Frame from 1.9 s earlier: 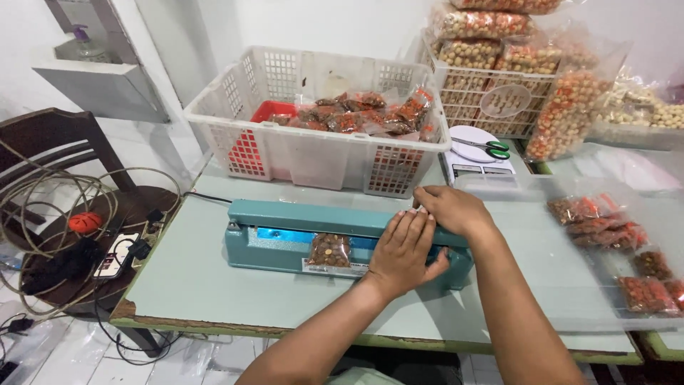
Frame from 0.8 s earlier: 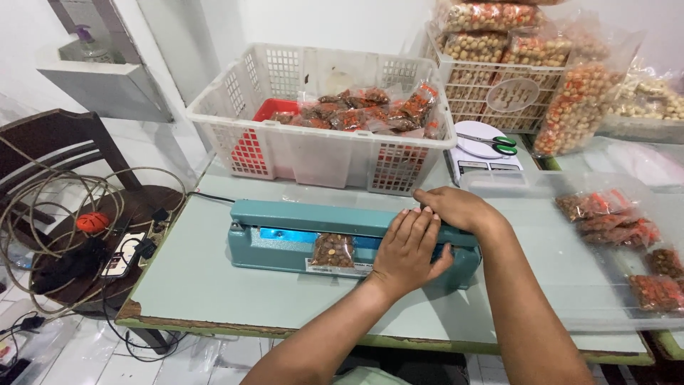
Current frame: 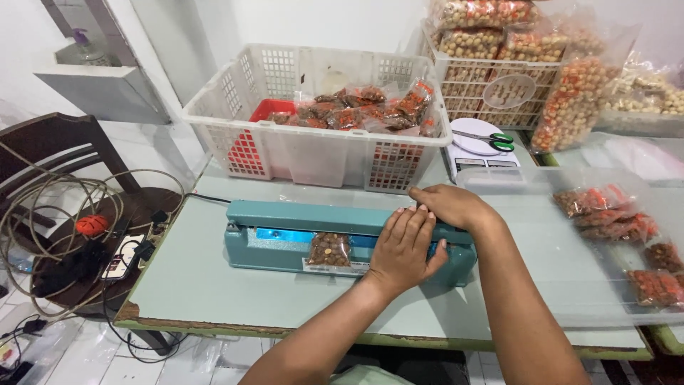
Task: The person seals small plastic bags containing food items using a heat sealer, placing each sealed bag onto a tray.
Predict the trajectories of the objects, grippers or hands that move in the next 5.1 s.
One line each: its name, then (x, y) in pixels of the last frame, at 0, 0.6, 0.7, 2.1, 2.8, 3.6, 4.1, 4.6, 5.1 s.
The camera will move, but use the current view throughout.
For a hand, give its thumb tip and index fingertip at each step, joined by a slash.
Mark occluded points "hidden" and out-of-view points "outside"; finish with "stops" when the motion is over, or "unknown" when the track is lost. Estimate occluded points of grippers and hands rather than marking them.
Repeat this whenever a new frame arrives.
teal heat sealer with hinged arm: (347, 220) (347, 220) (347, 220) (354, 217) (359, 192) (371, 191) stops
small clear bag of orange and brown snacks: (329, 249) (329, 249) (329, 249) (330, 243) (331, 239) (332, 265) (372, 300) stops
left hand: (442, 243)/(433, 217) (437, 240)/(433, 217) (436, 239)/(433, 217) (348, 270)/(351, 250) (344, 264)/(346, 251) (308, 270)/(303, 262) (347, 292)/(359, 277) (357, 277)/(369, 273) (360, 271)/(375, 277)
right hand: (402, 180)/(415, 204) (401, 184)/(414, 207) (403, 182)/(416, 206) (411, 181)/(415, 187) (436, 98)/(436, 95) (369, 287)/(363, 275) (397, 278)/(381, 273) (395, 280)/(382, 288) (394, 279)/(387, 277)

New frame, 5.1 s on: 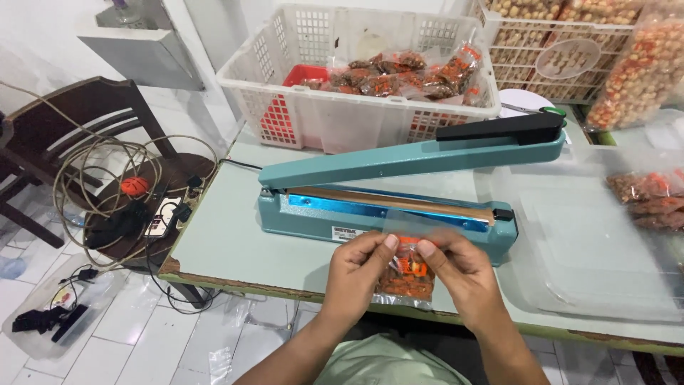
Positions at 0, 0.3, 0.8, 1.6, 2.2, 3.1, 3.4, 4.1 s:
small clear bag of orange and brown snacks: (406, 268) (400, 259) (398, 267) (399, 266) (396, 267) (403, 251) (401, 258) (406, 283)
left hand: (393, 240)/(407, 246) (382, 229)/(398, 243) (390, 223)/(390, 238) (384, 229)/(388, 219) (377, 232)/(376, 235) (401, 234)/(403, 228) (401, 243)/(405, 248) (418, 277)/(403, 264)
right hand: (427, 250)/(419, 248) (409, 265)/(397, 237) (407, 275)/(390, 260) (409, 273)/(392, 252) (403, 274)/(389, 259) (415, 249)/(399, 241) (427, 253)/(421, 222) (417, 254)/(407, 257)

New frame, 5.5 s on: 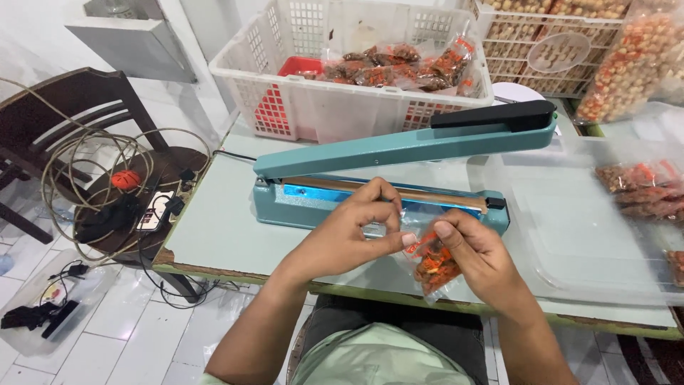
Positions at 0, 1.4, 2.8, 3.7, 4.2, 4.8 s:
small clear bag of orange and brown snacks: (435, 260) (436, 244) (414, 219) hidden hidden hidden
left hand: (411, 242)/(394, 245) (352, 214)/(330, 239) (380, 244)/(387, 229) (429, 304)/(435, 287) (384, 268)/(409, 245) (370, 237)/(405, 217)
right hand: (442, 226)/(425, 242) (443, 209)/(426, 222) (429, 248)/(425, 231) (420, 192)/(367, 192) (397, 267)/(365, 241) (517, 279)/(441, 272)

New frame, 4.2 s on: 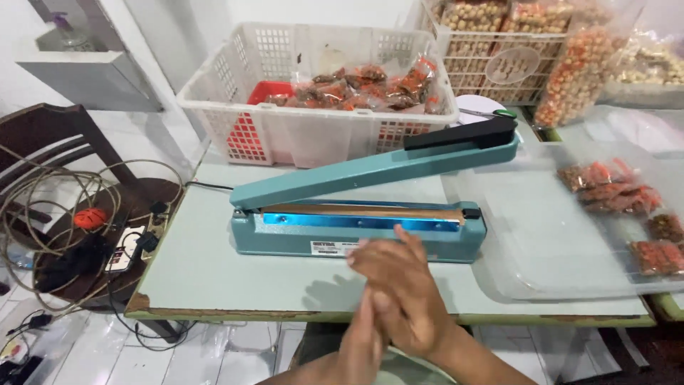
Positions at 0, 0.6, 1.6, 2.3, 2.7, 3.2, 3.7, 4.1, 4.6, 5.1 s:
small clear bag of brown snacks: hidden hidden hidden hidden (620, 205) (632, 193) (412, 256) (379, 240) (373, 240) (377, 229)
left hand: (370, 290)/(392, 263) (353, 262)/(385, 237) (382, 341)/(375, 340) (374, 276)/(370, 254) (381, 291)/(377, 261) (365, 277)/(370, 255) (401, 282)/(404, 265) (371, 258)/(367, 251) (373, 256)/(366, 236) (368, 250)/(362, 235)
right hand: (381, 292)/(348, 268) (496, 293)/(425, 294) (393, 285)/(364, 291) (641, 173)/(642, 161) (607, 216)/(625, 207) (659, 190)/(658, 187) (448, 241)/(432, 240) (388, 253)/(390, 218) (384, 258)/(401, 227) (383, 247)/(385, 229)

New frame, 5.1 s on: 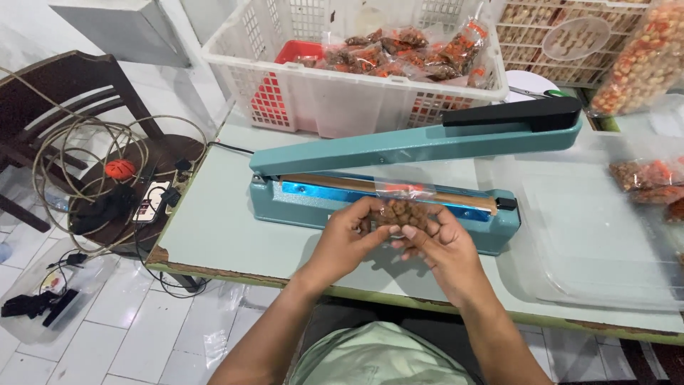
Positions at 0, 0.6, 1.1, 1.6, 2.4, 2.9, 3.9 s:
small clear bag of brown snacks: (403, 211) (406, 213) (403, 216) (404, 215) (399, 217) (397, 225) (387, 216)
left hand: (391, 231)/(386, 215) (398, 234)/(398, 228) (399, 228)/(394, 224) (399, 224)/(404, 207) (387, 217)/(390, 206) (396, 221)/(394, 208) (375, 207)/(383, 200)
right hand: (407, 230)/(412, 211) (400, 238)/(400, 229) (405, 231)/(398, 223) (397, 232)/(398, 225) (403, 222)/(392, 226) (403, 221)/(396, 217) (405, 226)/(413, 203)

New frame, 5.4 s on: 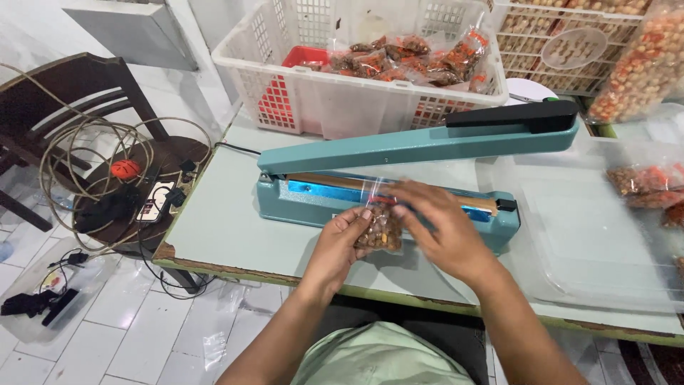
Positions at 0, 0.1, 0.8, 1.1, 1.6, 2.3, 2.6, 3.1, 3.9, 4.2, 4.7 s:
teal heat sealer with hinged arm: (417, 147) (417, 147) (417, 147) (417, 147) (417, 147) (402, 159) (387, 170) stops
small clear bag of brown snacks: (378, 222) (376, 223) (370, 212) (371, 206) stops
left hand: (371, 211)/(381, 211) (371, 210)/(380, 210) (359, 217)/(356, 212) (358, 214)/(353, 208) (356, 215)/(354, 206) (356, 216)/(350, 209) (355, 216)/(350, 209) (355, 215)/(349, 208) (386, 247)/(382, 222) (454, 270)/(457, 247) (487, 219)/(488, 172)
right hand: (399, 210)/(387, 190) (387, 215)/(371, 191) (377, 195)/(366, 188) (377, 186)/(365, 180) (390, 181)/(384, 172) (472, 99)/(474, 106) (470, 125)/(471, 141) (468, 136)/(469, 150) (464, 140)/(465, 160) (461, 141)/(464, 160) (476, 148)/(470, 151)

